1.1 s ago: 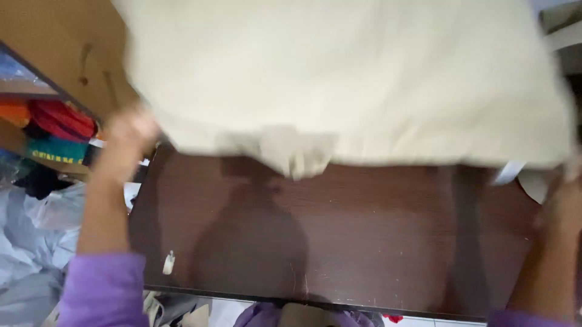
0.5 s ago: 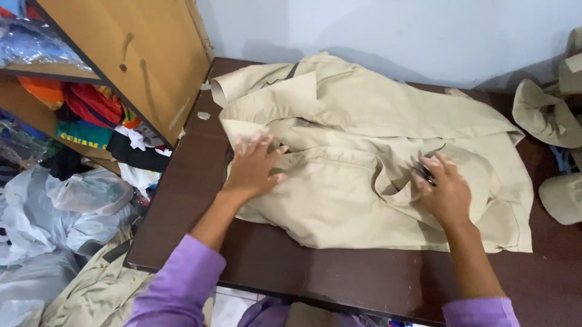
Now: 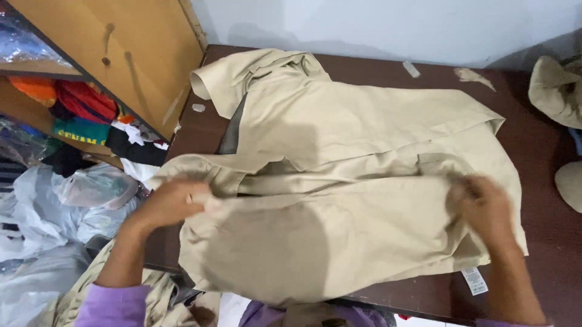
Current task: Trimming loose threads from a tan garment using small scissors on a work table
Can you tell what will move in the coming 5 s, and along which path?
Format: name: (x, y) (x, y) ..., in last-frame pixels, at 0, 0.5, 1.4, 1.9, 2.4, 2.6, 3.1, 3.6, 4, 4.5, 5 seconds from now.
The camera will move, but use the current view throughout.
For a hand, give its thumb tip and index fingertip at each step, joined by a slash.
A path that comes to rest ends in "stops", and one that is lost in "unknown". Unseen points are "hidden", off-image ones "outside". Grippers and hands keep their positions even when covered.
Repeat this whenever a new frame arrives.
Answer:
tan collared shirt: (346, 177) (339, 168) (339, 173) (336, 172) (335, 171) (337, 171) (336, 172) (332, 171) (333, 168) stops
small black thread scissors: (467, 189) (370, 173) (381, 209) (381, 209) (347, 196) (343, 191) (360, 190) (328, 186) (329, 188) (326, 189) (315, 185)
left hand: (210, 204)/(212, 188) (283, 206)/(273, 179) (327, 212)/(334, 202) (329, 186)/(330, 182) (329, 176)/(328, 173) (330, 177)/(328, 175) (300, 240)/(308, 257) (238, 179)/(245, 173) (261, 184)/(260, 177) (245, 169)/(249, 170) (249, 175)/(252, 172)
right hand: (457, 194)/(458, 180) (381, 176)/(382, 167) (374, 206)/(375, 198) (374, 208)/(375, 201) (342, 201)/(347, 192) (339, 198)/(345, 192) (360, 196)/(360, 183) (321, 180)/(320, 172) (321, 184)/(318, 178) (318, 184)/(316, 180) (308, 186)/(311, 174)

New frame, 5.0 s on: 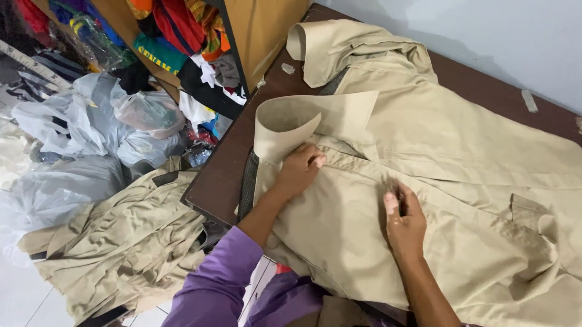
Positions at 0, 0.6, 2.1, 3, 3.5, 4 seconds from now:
tan collared shirt: (414, 179) (410, 178) (420, 183) (413, 187) (396, 183) (458, 144)
small black thread scissors: (397, 194) (327, 171) (378, 163) outside (548, 211) outside
left hand: (321, 158)/(323, 155) (321, 151)/(322, 153) (184, 238)/(186, 246) (328, 158)/(334, 139) (311, 140)/(308, 133) (249, 64)/(250, 70)
right hand: (389, 193)/(394, 181) (323, 176)/(327, 166) (378, 169)/(378, 156) outside (544, 224)/(546, 213) outside

